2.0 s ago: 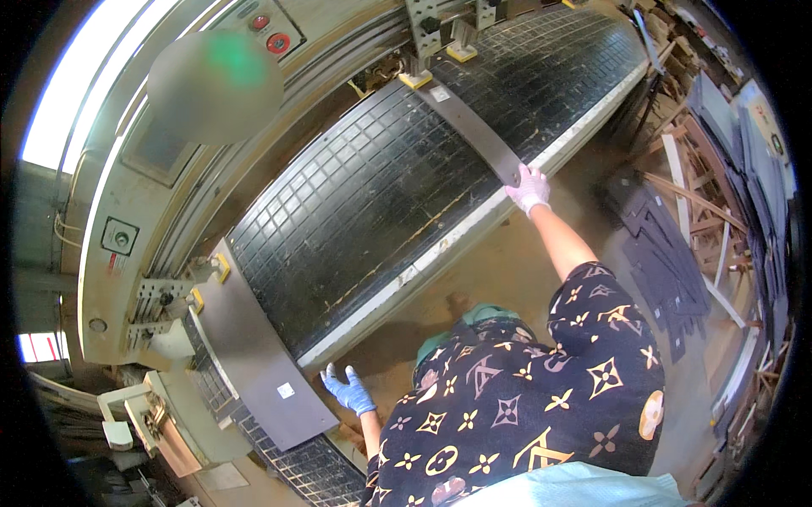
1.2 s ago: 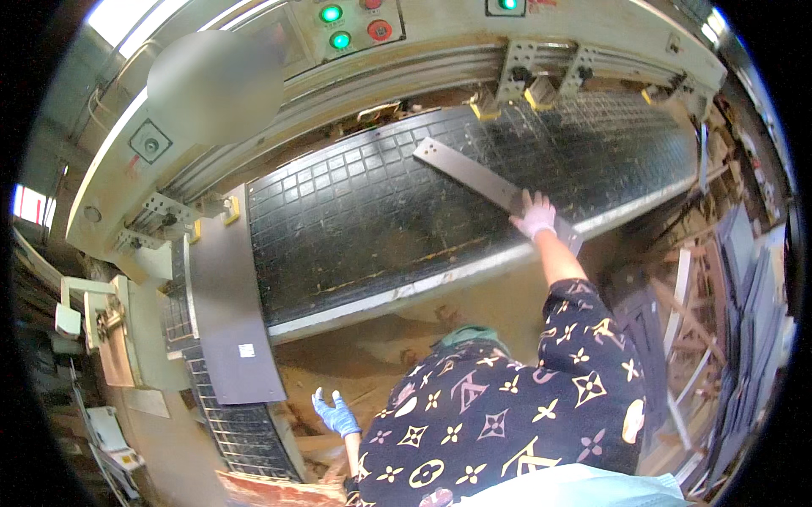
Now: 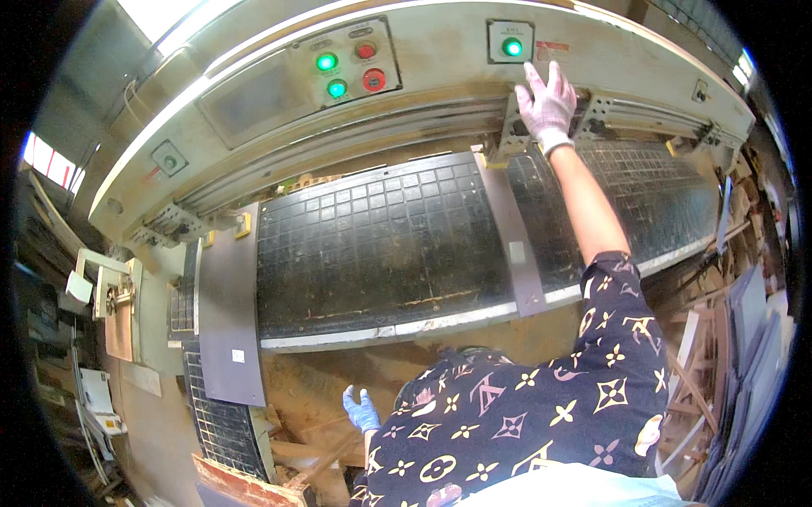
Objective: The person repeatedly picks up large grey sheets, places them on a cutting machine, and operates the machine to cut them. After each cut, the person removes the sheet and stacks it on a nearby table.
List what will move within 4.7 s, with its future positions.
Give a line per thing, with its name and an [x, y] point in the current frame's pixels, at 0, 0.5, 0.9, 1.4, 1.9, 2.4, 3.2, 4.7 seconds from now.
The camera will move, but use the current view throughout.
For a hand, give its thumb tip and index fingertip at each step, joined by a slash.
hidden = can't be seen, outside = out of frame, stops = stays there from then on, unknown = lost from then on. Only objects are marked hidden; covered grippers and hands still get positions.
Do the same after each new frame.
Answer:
large grey sheet: [230, 311] [230, 311] [230, 311] [230, 311] [230, 311] [230, 311] [230, 311] [187, 340]
large grey sheet: [222, 498] [222, 498] [222, 498] outside outside outside stops
left hand: [364, 392]/[351, 389] [318, 438]/[307, 437] outside outside [320, 506]/[325, 500] [264, 488]/[270, 481] [236, 475]/[220, 482] [245, 476]/[229, 484]
right hand: [521, 92]/[528, 71] [406, 275]/[408, 258] [337, 409]/[341, 408] [317, 448]/[319, 444] [327, 416]/[331, 413] [320, 406]/[324, 402] [337, 398]/[341, 394] [224, 370]/[228, 367]

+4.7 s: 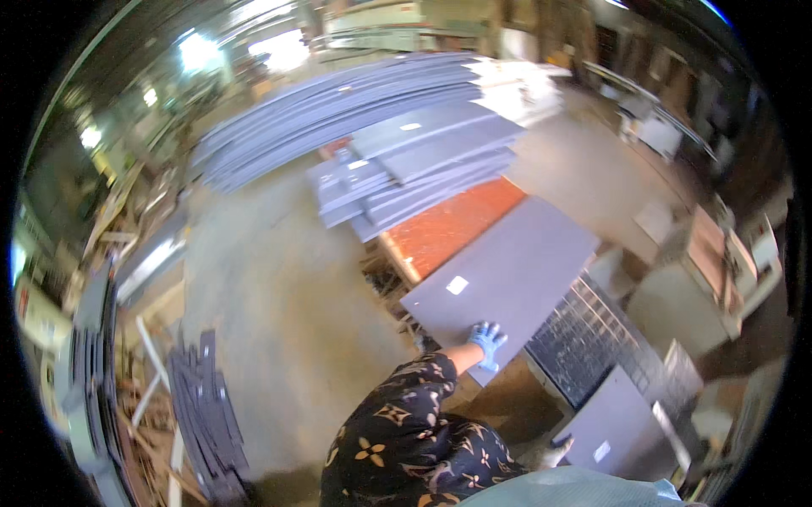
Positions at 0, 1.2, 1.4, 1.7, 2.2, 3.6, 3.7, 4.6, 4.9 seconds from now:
large grey sheet: [618, 437] outside outside outside hidden hidden hidden hidden hidden
large grey sheet: [505, 281] hidden hidden hidden hidden [722, 375] [722, 375] outside outside
left hand: [495, 366]/[504, 334] outside/[529, 506] outside outside unknown
right hand: [571, 435]/[569, 430] outside outside outside outside outside outside outside unknown

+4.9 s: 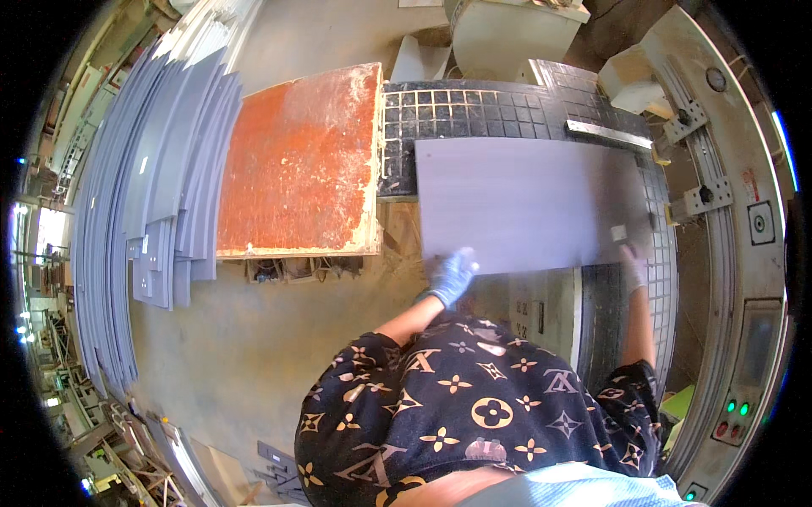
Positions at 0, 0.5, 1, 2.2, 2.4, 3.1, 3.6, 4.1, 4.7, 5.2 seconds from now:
narrow grey strip: [561, 61] [561, 61] [561, 61] [561, 61] [561, 61] hidden hidden hidden hidden [726, 466]
large grey sheet: [533, 205] [576, 180] [581, 198] [568, 206] stops
left hand: [491, 269]/[486, 256] [492, 224]/[487, 226] [502, 245]/[493, 250] [382, 74]/[374, 75] [492, 34]/[495, 39] [596, 344]/[602, 324] [620, 338]/[622, 321] [651, 393]/[649, 374] [627, 422]/[626, 397] [594, 443]/[586, 416]
right hand: [640, 263]/[647, 258] [588, 228]/[614, 230] [604, 242]/[625, 242] [619, 267]/[641, 262] [606, 343]/[632, 347] outside unknown

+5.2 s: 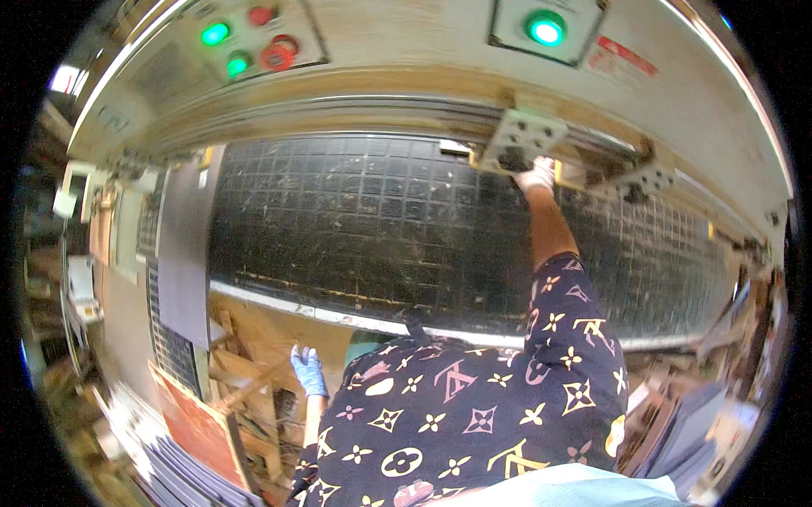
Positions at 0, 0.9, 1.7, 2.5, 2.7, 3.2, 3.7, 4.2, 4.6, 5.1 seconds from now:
narrow grey strip: [514, 162] [495, 180] [495, 180] [495, 180] [495, 180] [495, 180] hidden hidden hidden hidden
large grey sheet: [187, 247] [187, 247] [187, 247] [187, 247] [187, 247] [191, 213] [171, 226] [171, 248] [130, 328] [157, 367]
left hand: [313, 352]/[296, 345] [345, 312]/[331, 302] [291, 425]/[288, 424] [237, 383]/[236, 381] [209, 346]/[213, 340] [187, 292]/[201, 286] [177, 288]/[185, 283] [160, 324]/[172, 321] [116, 403]/[118, 403] [203, 440]/[212, 449]
right hand: [510, 168]/[524, 153] [530, 99]/[539, 73] [341, 305]/[336, 276] [331, 297]/[324, 267] [335, 284]/[327, 273] [323, 318]/[323, 276] [263, 239]/[261, 213] [193, 199]/[200, 205] [144, 347]/[149, 354] [158, 355]/[168, 349]

